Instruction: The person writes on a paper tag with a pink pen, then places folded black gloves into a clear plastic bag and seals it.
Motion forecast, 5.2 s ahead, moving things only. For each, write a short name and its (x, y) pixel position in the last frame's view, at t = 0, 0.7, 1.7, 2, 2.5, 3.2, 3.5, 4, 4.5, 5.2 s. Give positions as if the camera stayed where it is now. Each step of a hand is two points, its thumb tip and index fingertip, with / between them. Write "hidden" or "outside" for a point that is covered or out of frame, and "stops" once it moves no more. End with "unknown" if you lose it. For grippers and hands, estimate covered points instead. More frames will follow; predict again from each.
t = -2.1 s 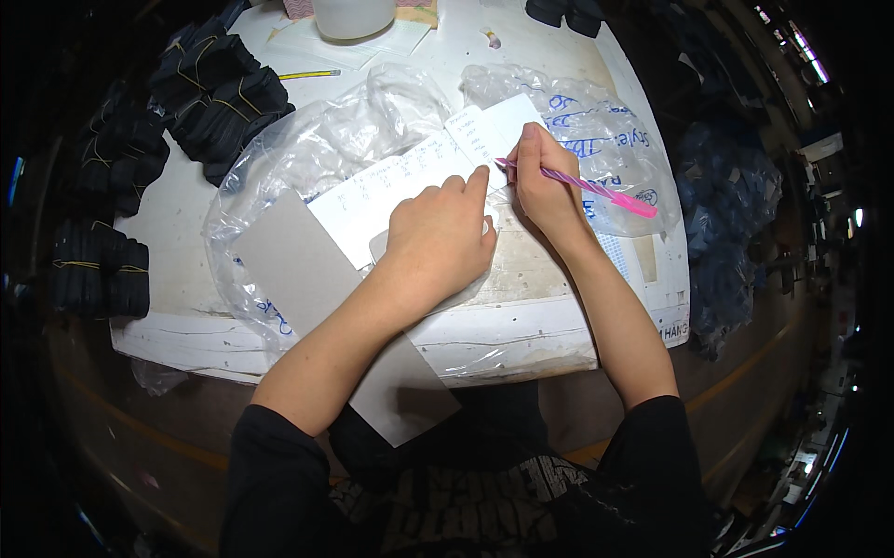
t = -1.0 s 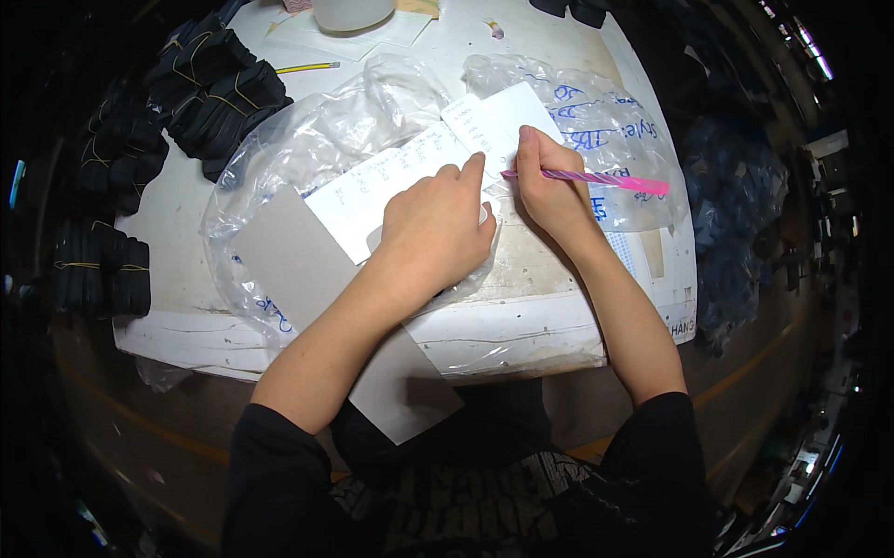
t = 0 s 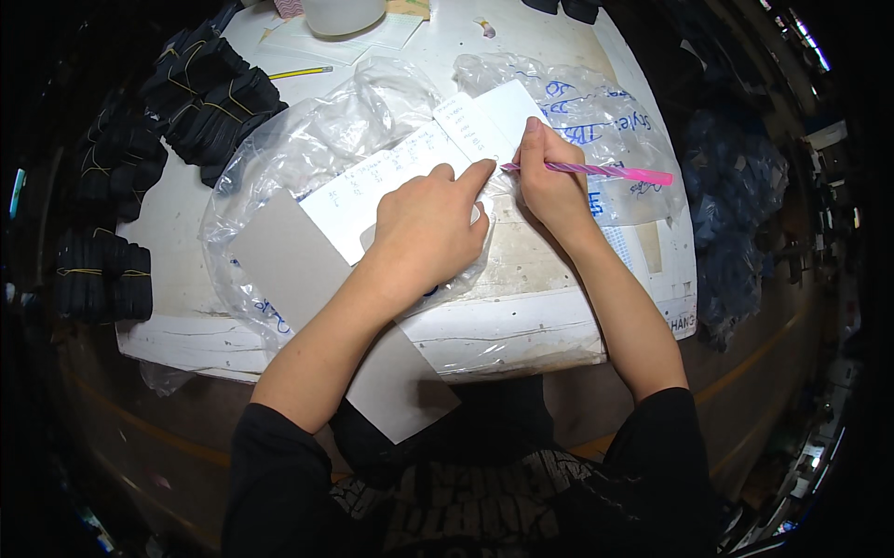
pink twisted pen: (585, 170) (581, 168) (584, 166) (584, 164) (609, 158) (576, 183) (587, 180) stops
pink pen cap: (650, 176) (638, 175) (638, 170) (638, 172) (677, 172) (650, 215) (662, 211) (662, 197) stops
white paper tag: hidden hidden hidden hidden hidden (379, 234) (413, 215) (416, 212) (447, 203) (463, 208)
left hand: (473, 210)/(482, 167) (472, 212)/(479, 170) (468, 214)/(481, 173) (469, 210)/(481, 170) (471, 205)/(474, 175) (398, 192)/(391, 163) (400, 204)/(399, 175) (400, 222)/(396, 184) (417, 184)/(399, 157) (417, 219)/(420, 164)
right hand: (523, 122)/(516, 151) (519, 124)/(516, 154) (524, 122)/(520, 154) (526, 118)/(522, 151) (554, 105)/(535, 146) (510, 123)/(505, 158) (527, 117)/(515, 154) (527, 120)/(510, 158) (524, 119)/(511, 155) (511, 126)/(509, 160)

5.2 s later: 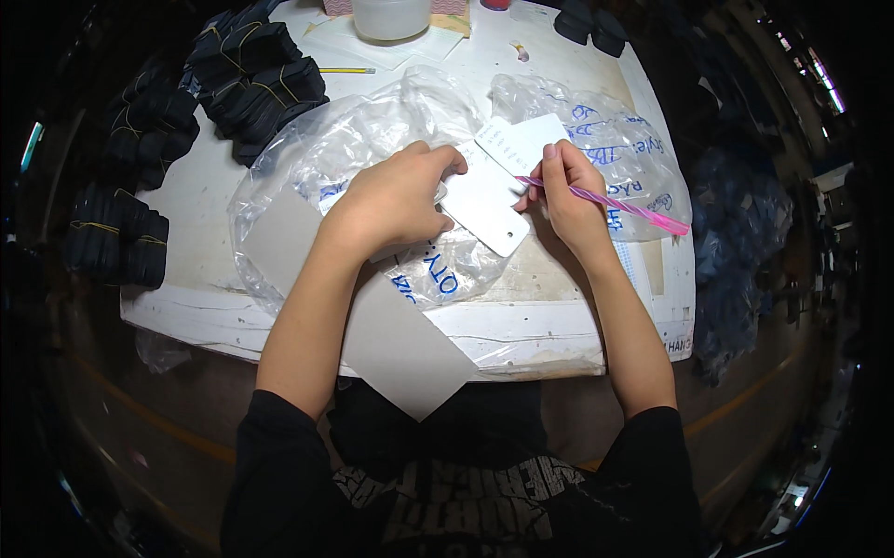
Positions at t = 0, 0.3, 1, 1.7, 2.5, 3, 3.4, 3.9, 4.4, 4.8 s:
pink twisted pen: (601, 201) (600, 197) (614, 198) (570, 222) (569, 221) (571, 219) (572, 216) (574, 210) (573, 211) (590, 212)
pink pen cap: (668, 225) (665, 216) (687, 217) (638, 234) (632, 230) (632, 228) (634, 224) (636, 219) (631, 218) (660, 211)
white paper tag: (486, 218) (491, 220) (510, 227) (493, 207) (492, 206) (492, 206) (491, 208) (492, 209) (493, 210) (499, 214)
left hand: (442, 223)/(450, 172) (448, 221)/(456, 176) (475, 230)/(480, 188) (473, 205)/(477, 189) stops
right hand: (539, 147)/(533, 178) (536, 148)/(532, 179) (564, 142)/(545, 182) (503, 178)/(499, 201) (500, 174)/(500, 204) (506, 172)/(502, 197) (508, 170)/(505, 195) (511, 166)/(509, 194) (513, 164)/(512, 196) (526, 169)/(520, 204)

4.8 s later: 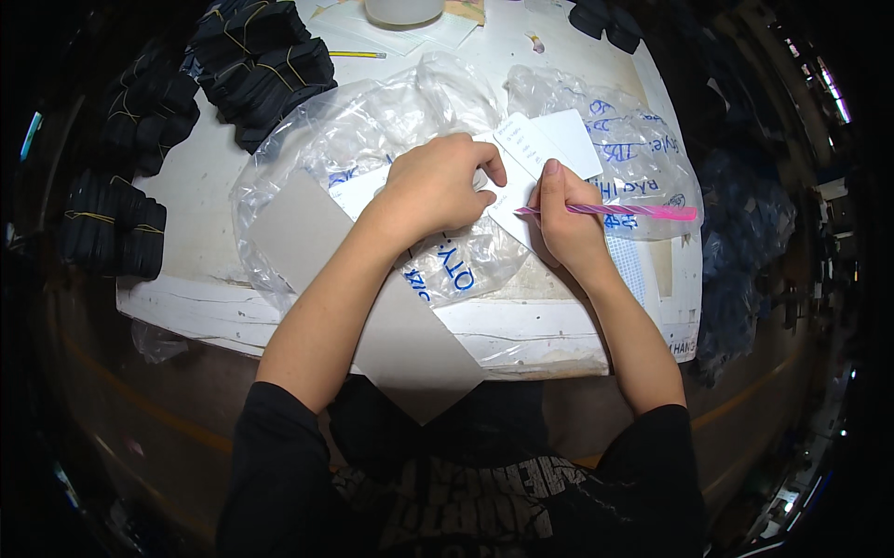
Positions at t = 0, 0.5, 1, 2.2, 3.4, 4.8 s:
pink pen cap: (675, 213) (658, 221) (660, 220) (660, 219) (660, 210) (669, 206)
left hand: (487, 201)/(490, 183) (487, 200)/(489, 183) (487, 200)/(490, 183) (487, 200)/(488, 183) (479, 190)/(478, 175) (474, 184)/(477, 170)
right hand: (541, 164)/(534, 199) (526, 173)/(523, 202) (530, 170)/(526, 197) (535, 163)/(531, 191) (525, 168)/(519, 194) (534, 165)/(529, 199)

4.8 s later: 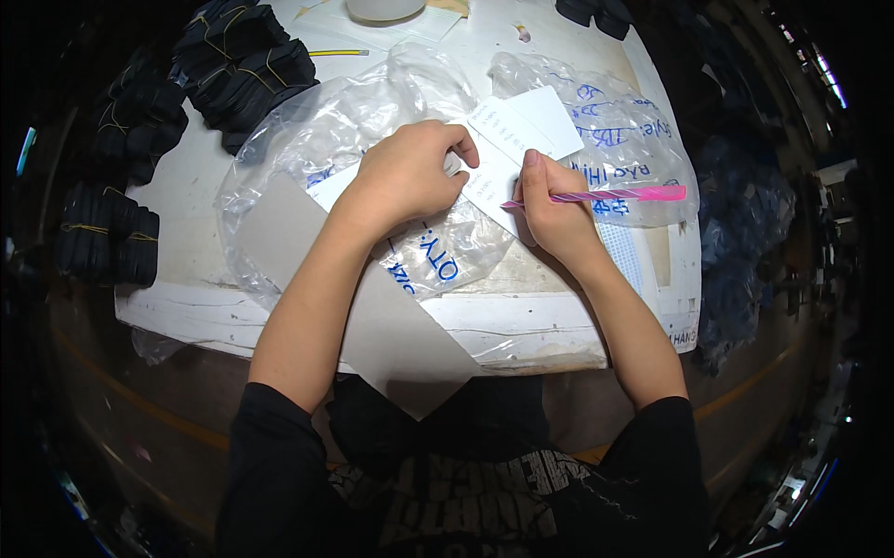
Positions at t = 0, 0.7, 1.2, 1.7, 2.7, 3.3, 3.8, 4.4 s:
pink pen cap: (664, 193) (653, 200) (653, 201) (668, 205) (654, 199) (655, 211) (656, 205) (654, 204)

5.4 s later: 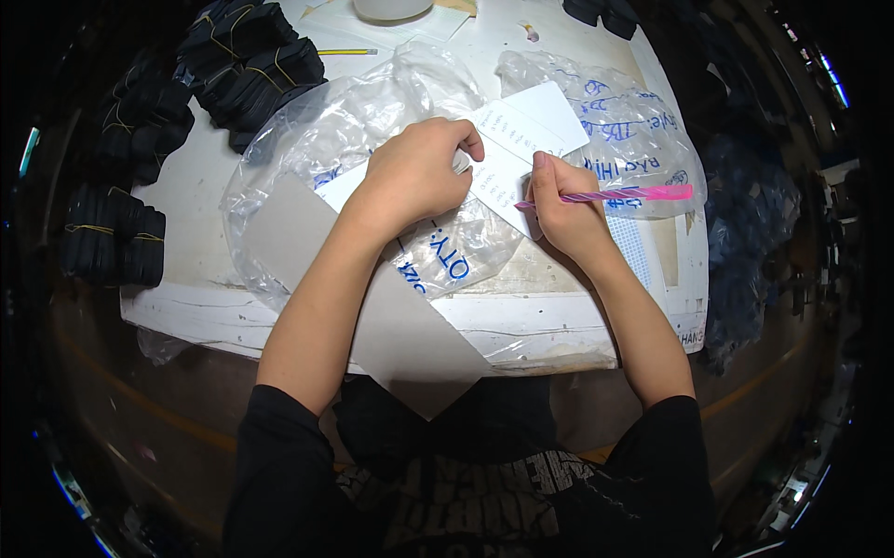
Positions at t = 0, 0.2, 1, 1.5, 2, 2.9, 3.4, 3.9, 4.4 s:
pink pen cap: (669, 193) (670, 190) (671, 178) (679, 205) (665, 207) (678, 209) (659, 206) (656, 214) (671, 205)
white paper tag: (504, 194) (506, 193) (508, 191) (502, 176) (501, 175) (498, 168) stops
left hand: (459, 175)/(468, 156) (459, 173)/(466, 156) (469, 176)/(469, 153) (492, 198)/(476, 134) (490, 197)/(477, 135) (487, 192)/(463, 115) stops

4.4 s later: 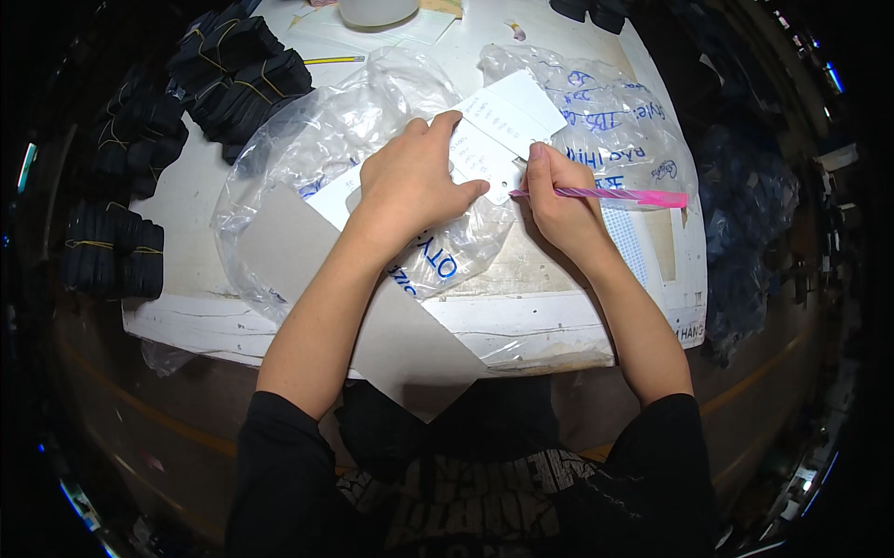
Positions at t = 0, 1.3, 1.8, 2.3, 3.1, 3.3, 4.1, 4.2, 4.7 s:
pink twisted pen: (598, 194) (595, 189) (598, 188) (624, 183) (590, 177) (600, 177) (568, 213) (535, 208) (555, 216)
pink pen cap: (664, 199) (656, 192) (653, 194) (697, 193) (556, 216) (556, 213) (435, 108) (418, 109) (430, 121)
white paper tag: (485, 163) (484, 162) (486, 161) (489, 156) (475, 150) (475, 150) (478, 153) (472, 158) (489, 186)
left hand: (478, 189)/(447, 119) (477, 190)/(446, 120) (479, 190)/(448, 121) (488, 157)/(457, 107) (560, 221)/(537, 223) (561, 216)/(541, 223) (427, 116)/(416, 131) (409, 115)/(399, 132) (418, 124)/(407, 137)
right hand: (524, 151)/(521, 177) (529, 148)/(522, 173) (534, 146)/(531, 175) (569, 135)/(553, 164) (610, 115)/(627, 117) (625, 116)/(641, 122) (516, 186)/(517, 166) (487, 205)/(497, 170) (510, 196)/(516, 176)

